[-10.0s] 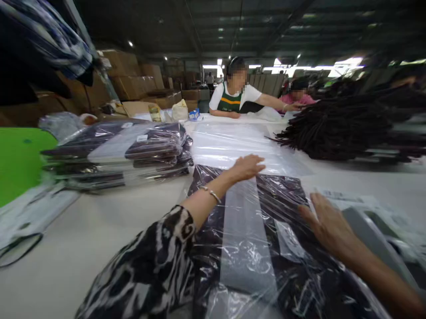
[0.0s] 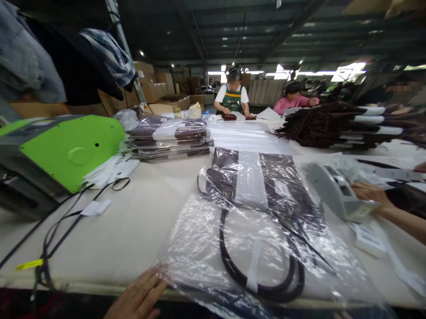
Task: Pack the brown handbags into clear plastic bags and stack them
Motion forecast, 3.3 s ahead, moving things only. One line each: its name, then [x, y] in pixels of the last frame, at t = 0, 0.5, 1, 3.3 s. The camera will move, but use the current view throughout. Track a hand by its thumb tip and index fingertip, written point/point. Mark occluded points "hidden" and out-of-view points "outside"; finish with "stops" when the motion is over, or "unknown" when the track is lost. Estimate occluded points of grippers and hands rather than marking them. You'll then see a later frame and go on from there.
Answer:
left hand: [153, 306]/[169, 283] [202, 176]/[193, 169] [217, 176]/[209, 177] [214, 163]/[215, 169]

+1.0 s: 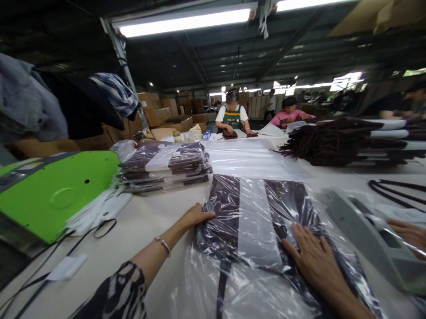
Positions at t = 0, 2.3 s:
left hand: [214, 214]/[206, 213] [208, 202]/[211, 207]
right hand: [288, 248]/[287, 236] [331, 245]/[330, 235]

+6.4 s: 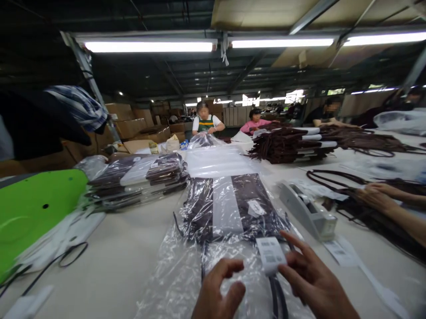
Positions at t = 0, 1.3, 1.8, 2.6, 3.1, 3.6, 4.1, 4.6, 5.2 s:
white barcode label strip: [271, 254] [226, 277] [222, 284] [227, 262] [224, 270] [223, 274] [224, 266] [224, 270] [225, 272]
left hand: [241, 282]/[242, 264] [225, 259]/[227, 269] [229, 264]/[222, 275] [223, 263]/[223, 268] [224, 265]/[223, 271] [223, 263]/[220, 278] [223, 266]/[218, 264] [225, 273]/[226, 278] [225, 272]/[221, 282]
right hand: [280, 254]/[281, 231] [240, 247]/[240, 248] [226, 279]/[223, 264] [227, 270]/[230, 271] [227, 266]/[232, 271] [226, 267]/[229, 272] [230, 258]/[234, 259] [231, 262]/[232, 257] [237, 266]/[237, 269]

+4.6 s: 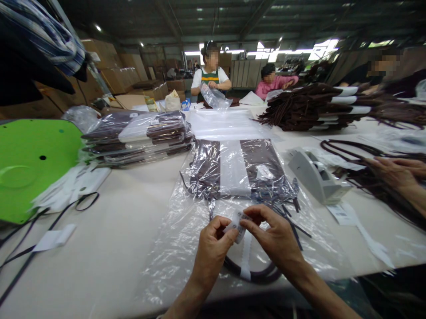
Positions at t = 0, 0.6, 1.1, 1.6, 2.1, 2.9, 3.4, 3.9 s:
white barcode label strip: [236, 225] [237, 227] [240, 227] [240, 225] [238, 233] [240, 233] [232, 230] [234, 238]
left hand: [238, 228]/[237, 231] [237, 227]/[232, 234] [237, 229]/[233, 236] [235, 228]/[235, 229] [230, 229]/[235, 233] [244, 242]/[242, 244] [232, 230]/[232, 234] [233, 232]/[231, 236]
right hand: [243, 219]/[245, 216] [251, 224]/[251, 227] [253, 222]/[253, 224] [251, 221]/[254, 218] [244, 235]/[243, 231] [241, 229]/[243, 226] [240, 227]/[241, 223] [236, 231]/[240, 230]

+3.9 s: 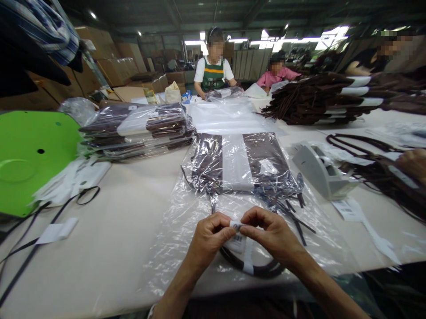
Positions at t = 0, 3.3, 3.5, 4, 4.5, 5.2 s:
white barcode label strip: [237, 234] [229, 224] [230, 216] [323, 263] [349, 218] hidden
left hand: [237, 228]/[234, 232] [225, 217]/[222, 229] [229, 219]/[229, 226] [323, 275]/[326, 279] [352, 247]/[358, 231] [364, 254]/[344, 217]
right hand: [239, 227]/[243, 226] [229, 150]/[233, 141] [261, 192]/[258, 195] [337, 266]/[316, 256] [349, 214]/[343, 197] [333, 183]/[353, 172]

